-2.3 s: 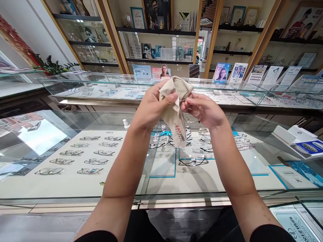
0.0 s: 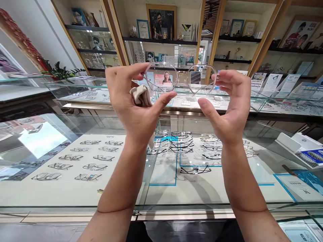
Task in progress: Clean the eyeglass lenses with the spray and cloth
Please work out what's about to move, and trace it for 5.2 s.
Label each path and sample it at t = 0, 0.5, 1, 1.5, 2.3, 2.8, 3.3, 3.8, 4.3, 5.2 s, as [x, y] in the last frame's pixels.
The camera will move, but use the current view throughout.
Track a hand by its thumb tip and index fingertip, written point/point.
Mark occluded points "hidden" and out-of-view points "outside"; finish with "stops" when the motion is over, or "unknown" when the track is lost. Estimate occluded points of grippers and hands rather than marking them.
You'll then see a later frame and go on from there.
beige cleaning cloth: [142, 97] [153, 98] [154, 100] [153, 101] [153, 101] [153, 102] [153, 101] [153, 100] [154, 100] [158, 101]
clear pink-framed eyeglasses: [182, 78] [186, 81] [189, 81] [187, 82] [187, 83] [187, 83] [187, 83] [189, 82] [190, 81] [191, 84]
left hand: [175, 96]/[150, 68] [185, 95]/[162, 74] [181, 97]/[163, 78] [181, 98]/[159, 75] [181, 96]/[161, 74] [183, 98]/[162, 71] [184, 99]/[161, 71] [183, 97]/[163, 73] [182, 94]/[164, 76] [183, 95]/[167, 82]
right hand: [199, 102]/[216, 73] [197, 97]/[210, 77] [201, 96]/[215, 75] [200, 97]/[210, 77] [199, 98]/[209, 79] [197, 99]/[206, 82] [197, 98]/[208, 81] [200, 98]/[213, 76] [206, 96]/[217, 71] [203, 97]/[214, 76]

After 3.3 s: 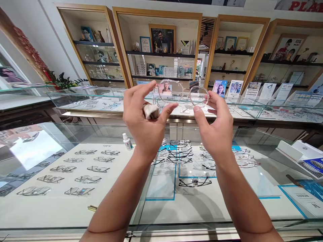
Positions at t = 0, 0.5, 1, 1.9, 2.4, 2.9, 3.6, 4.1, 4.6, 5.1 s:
beige cleaning cloth: [151, 112] [151, 110] [153, 110] [156, 111] [157, 110] [157, 111] [156, 113] [158, 115] [160, 115] [161, 114]
left hand: [181, 108]/[159, 83] [181, 107]/[161, 85] [180, 104]/[163, 87] [181, 105]/[165, 92] [182, 105]/[162, 87] [180, 103]/[157, 83] [176, 103]/[151, 84] [178, 106]/[152, 86] [181, 106]/[156, 84] [183, 106]/[160, 84]
right hand: [194, 108]/[205, 91] [197, 108]/[210, 86] [203, 105]/[213, 83] [200, 106]/[211, 86] [197, 107]/[209, 90] [192, 108]/[206, 87] [211, 101]/[204, 87] [213, 98]/[207, 87] [208, 101]/[213, 77] [210, 99]/[204, 90]

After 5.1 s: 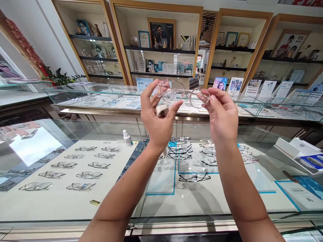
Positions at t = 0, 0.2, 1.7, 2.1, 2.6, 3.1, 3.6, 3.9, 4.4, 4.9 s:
beige cleaning cloth: [161, 111] [161, 110] [159, 148] [159, 152] [155, 163] [154, 164] [154, 169] [152, 180] [154, 181] [163, 175]
clear pink-framed eyeglasses: [186, 95] [184, 95] [173, 119] [200, 116] [232, 139] [233, 143] stops
black-framed eyeglasses: [194, 177] [194, 177] [194, 177] [194, 177] [194, 177] [194, 177] [194, 177] [190, 181] [202, 190] [186, 149]
left hand: [184, 103]/[160, 80] [183, 103]/[160, 78] [185, 110]/[182, 115] [193, 126]/[188, 128] [181, 129]/[177, 127] [185, 147]/[168, 147] [187, 152]/[167, 151] [191, 160]/[169, 157] [193, 159]/[174, 156] [183, 142]/[180, 143]
right hand: [210, 96]/[204, 87] [206, 98]/[202, 91] [185, 124]/[177, 116] [206, 116]/[204, 118] [240, 138]/[239, 139] [236, 139]/[235, 137] [196, 173]/[196, 177] [197, 174]/[196, 175] [202, 167]/[201, 173] [187, 145]/[182, 145]

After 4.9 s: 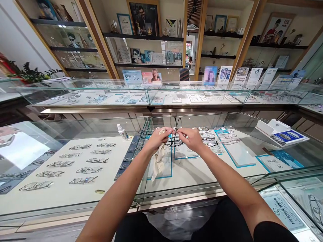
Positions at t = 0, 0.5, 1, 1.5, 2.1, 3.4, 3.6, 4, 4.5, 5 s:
beige cleaning cloth: [159, 160] [160, 159] [161, 159] [159, 160] [158, 157] [158, 160] [158, 160] [157, 158] [157, 151] [173, 159]
black-framed eyeglasses: [175, 133] [176, 134] [177, 134] [177, 135] [192, 125] [172, 137] [173, 137] [174, 137] [181, 130] [187, 128]
left hand: [174, 130]/[173, 132] [177, 136]/[173, 134] [177, 136]/[172, 135] [171, 134]/[169, 135] [161, 126]/[157, 127] [170, 130]/[170, 134] [165, 127]/[166, 132] [163, 127]/[163, 132] [159, 124]/[157, 124] [184, 147]/[183, 146]
right hand: [179, 133]/[175, 134] [178, 135]/[173, 136] [177, 134]/[178, 134] [182, 131]/[184, 132] [194, 122]/[196, 123] [181, 139]/[185, 141] [182, 139]/[187, 141] [183, 143]/[187, 144] [190, 131]/[192, 133] [193, 128]/[193, 128]

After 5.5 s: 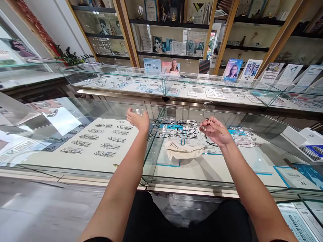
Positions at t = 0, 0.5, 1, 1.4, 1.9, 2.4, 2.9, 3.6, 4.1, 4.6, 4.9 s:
beige cleaning cloth: [184, 150] [184, 150] [184, 150] [184, 150] [184, 150] [184, 150] [184, 150] [184, 150] [194, 148] [186, 145] [187, 135]
black-framed eyeglasses: [208, 123] [208, 121] [196, 127] [193, 127] [196, 124] [198, 124] [199, 125] [201, 123] [206, 118] stops
small white spray bottle: [139, 114] [146, 107] [177, 121] [185, 124] [187, 127] [182, 120] [141, 115] [146, 116] stops
left hand: [145, 114]/[135, 109] [152, 106]/[150, 108] [168, 106]/[174, 128] [186, 120]/[184, 128] [191, 124]/[186, 132] [184, 118]/[180, 126] [144, 115]/[142, 114] [141, 115]/[131, 110] [190, 154]/[190, 151] [190, 136]/[187, 139] [188, 124]/[187, 128]
right hand: [209, 123]/[210, 123] [208, 122]/[208, 123] [196, 126]/[196, 129] [193, 129]/[193, 131] [198, 125]/[197, 127] [200, 123]/[199, 125] [201, 122]/[201, 124] [204, 120]/[203, 122] [208, 117]/[209, 118] stops

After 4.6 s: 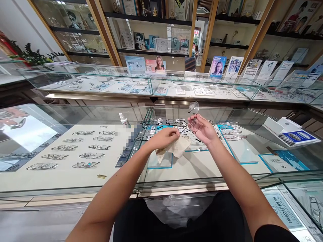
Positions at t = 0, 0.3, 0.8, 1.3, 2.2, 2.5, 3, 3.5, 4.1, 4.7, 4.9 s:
beige cleaning cloth: [175, 147] [175, 136] [174, 138] [176, 139] [174, 133] [173, 134] [171, 136] [172, 131] [177, 136] [178, 129] [178, 129]
black-framed eyeglasses: [193, 116] [194, 116] [188, 121] [186, 122] [185, 122] [183, 125] [181, 131] stops
left hand: [179, 136]/[176, 140] [176, 124]/[175, 128] [176, 124]/[177, 127] [174, 119]/[171, 124] [171, 118]/[166, 120] [177, 124]/[169, 119] [178, 125]/[174, 120] [177, 124]/[169, 118] [176, 125]/[171, 120] [182, 125]/[178, 130] [183, 128]/[178, 127]
right hand: [195, 115]/[196, 117] [195, 114]/[196, 117] [190, 119]/[191, 122] [188, 122]/[188, 125] [188, 121]/[189, 124] [185, 125]/[186, 127] [182, 130]/[183, 133] [182, 130]/[183, 133] [182, 130]/[183, 133] [182, 130]/[181, 134] [181, 131]/[179, 135]

